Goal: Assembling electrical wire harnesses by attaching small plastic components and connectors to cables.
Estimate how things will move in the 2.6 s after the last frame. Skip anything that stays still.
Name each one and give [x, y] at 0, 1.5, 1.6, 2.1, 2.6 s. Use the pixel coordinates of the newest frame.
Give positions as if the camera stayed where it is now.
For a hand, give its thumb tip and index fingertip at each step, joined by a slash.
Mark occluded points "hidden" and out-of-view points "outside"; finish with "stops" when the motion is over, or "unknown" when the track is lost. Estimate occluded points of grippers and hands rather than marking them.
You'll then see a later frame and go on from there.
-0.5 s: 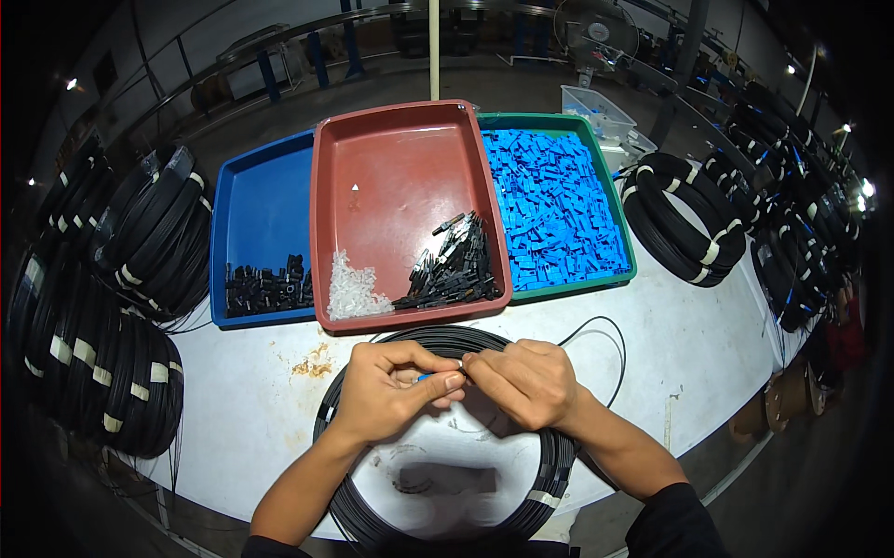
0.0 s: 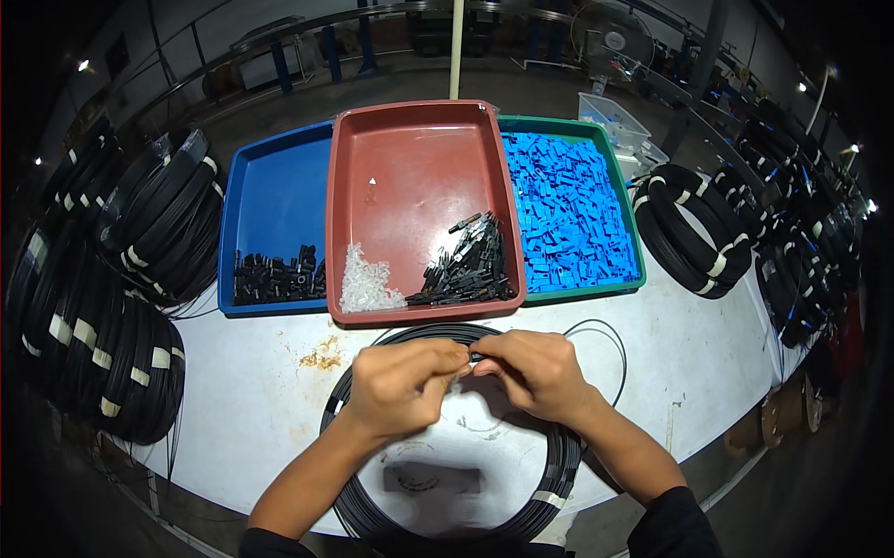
left hand: [455, 362]/[458, 359] [460, 377]/[449, 386] [455, 371]/[448, 376] [448, 372]/[453, 374] [452, 362]/[449, 340]
right hand: [479, 366]/[476, 349] [474, 374]/[462, 373] [481, 368]/[473, 350] [472, 369]/[467, 365] [489, 359]/[487, 340]

